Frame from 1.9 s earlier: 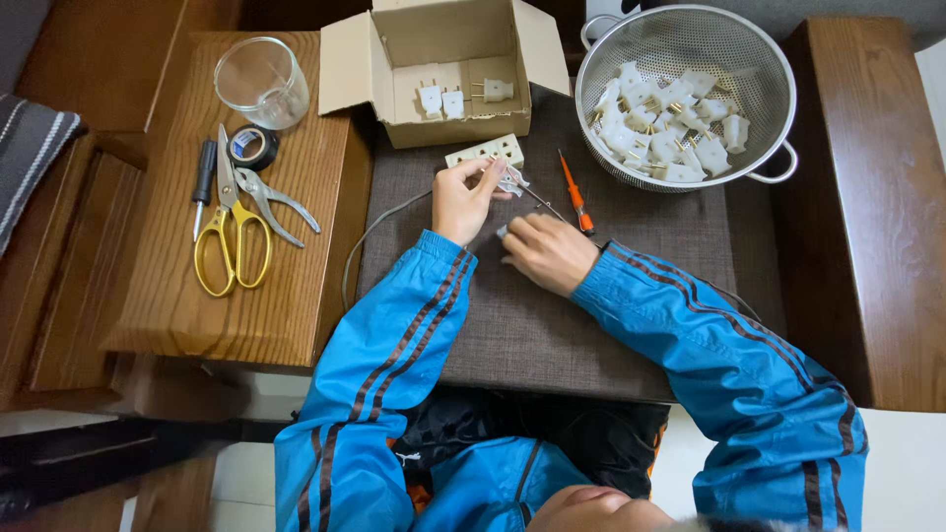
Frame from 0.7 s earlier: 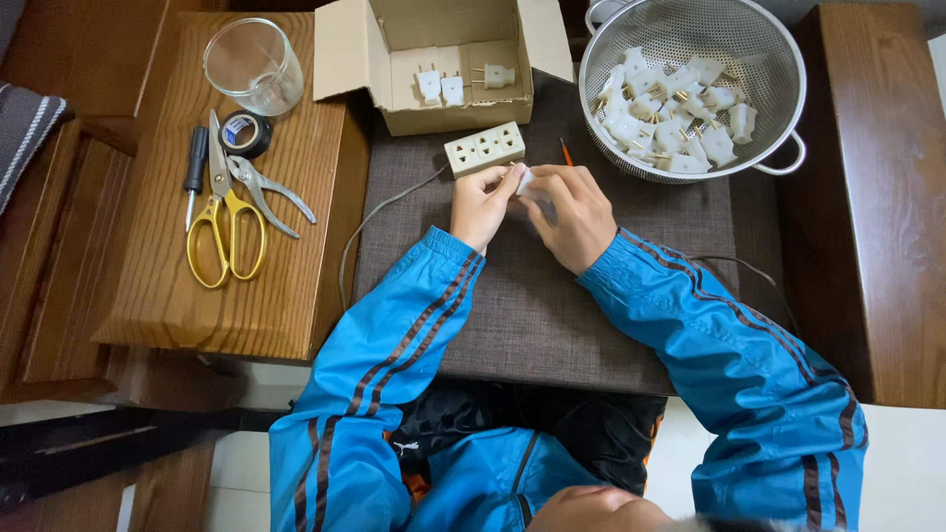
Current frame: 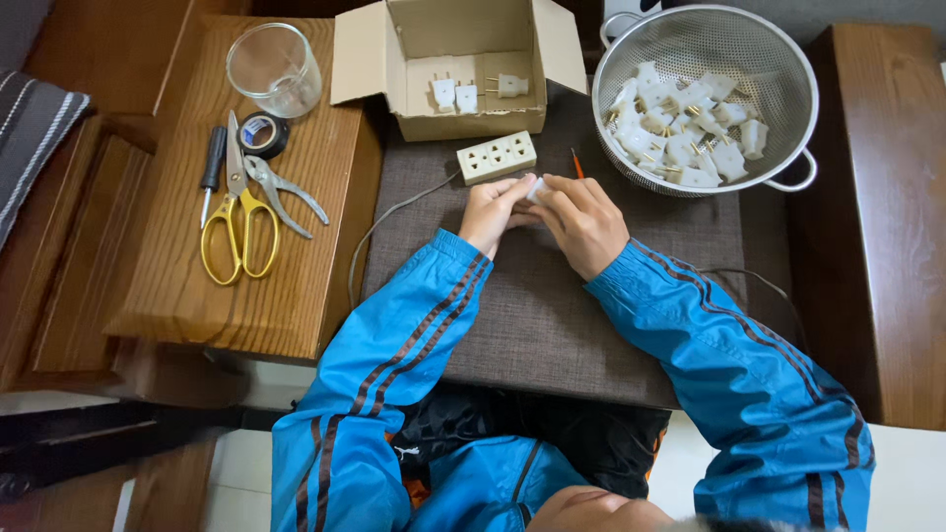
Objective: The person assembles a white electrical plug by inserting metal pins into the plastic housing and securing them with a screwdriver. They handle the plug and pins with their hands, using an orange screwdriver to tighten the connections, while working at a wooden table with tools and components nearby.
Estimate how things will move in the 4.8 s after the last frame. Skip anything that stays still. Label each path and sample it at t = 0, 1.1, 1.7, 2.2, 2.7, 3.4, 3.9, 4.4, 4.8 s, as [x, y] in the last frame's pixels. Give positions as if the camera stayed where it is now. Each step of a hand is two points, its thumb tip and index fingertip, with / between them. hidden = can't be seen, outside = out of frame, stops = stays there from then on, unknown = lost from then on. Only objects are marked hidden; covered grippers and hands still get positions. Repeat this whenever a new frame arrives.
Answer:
white plug body with metal pins: [535, 189] [541, 185] [537, 177] [539, 176] [543, 170] [531, 168] [526, 176] stops
white plastic plug cover: [538, 189] [544, 185] [540, 177] [542, 176] [545, 170] [533, 168] [526, 176] stops
grey power cord: [735, 270] [733, 274] [734, 277] [741, 291] [732, 277] hidden hidden hidden hidden
left hand: [538, 174]/[544, 186] [544, 176]/[545, 166] [550, 179]/[545, 162] [542, 175]/[538, 147] [559, 188]/[543, 162] [537, 164]/[546, 161] [538, 171]/[539, 167] stops
right hand: [535, 208]/[541, 198] [542, 196]/[544, 200] [543, 190]/[545, 192] [548, 194]/[546, 195] [551, 196]/[558, 185] [547, 198]/[550, 173] [543, 209]/[542, 182] stops

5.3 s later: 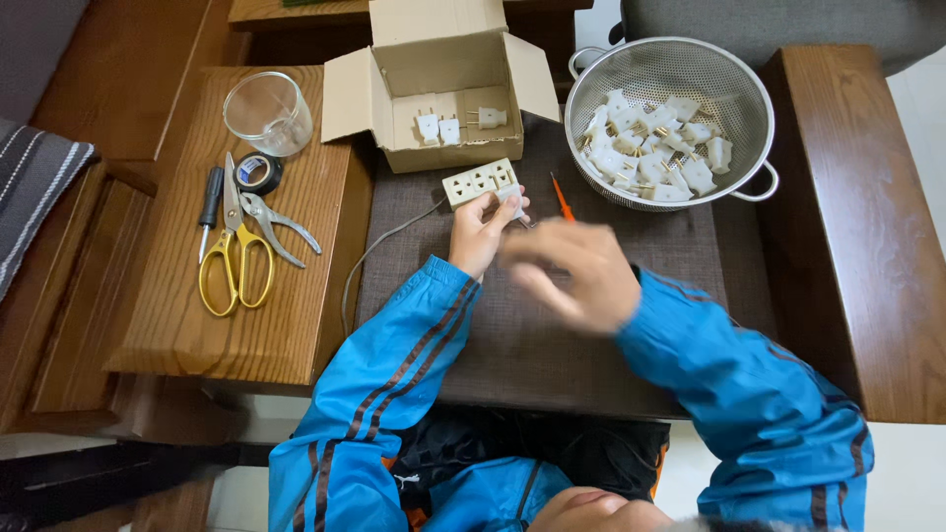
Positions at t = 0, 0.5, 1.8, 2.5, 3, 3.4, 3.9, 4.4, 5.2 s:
white plug body with metal pins: [510, 199] [506, 201] [509, 201] [507, 199] [487, 187] [451, 168] [453, 168] [459, 171] [469, 174]
white plastic plug cover: [510, 199] [506, 201] [509, 201] [507, 199] [487, 187] [451, 168] [453, 168] [459, 171] [469, 174]
grey power cord: [525, 222] [563, 259] [561, 262] [560, 260] [549, 243] [503, 211] stops
left hand: [520, 196]/[525, 196] [512, 198]/[518, 191] [514, 196]/[515, 188] [512, 195]/[515, 186] [489, 184]/[498, 177] [450, 166]/[452, 154] [456, 168]/[456, 160] [459, 169]/[460, 162] [472, 174]/[473, 160]
right hand: [512, 267]/[494, 248] [604, 514]/[539, 460] [616, 481]/[590, 449] [618, 486]/[587, 452] [610, 501]/[587, 453] [533, 237]/[537, 212] [513, 235]/[517, 236] [515, 230]/[517, 231] [540, 238]/[533, 217]

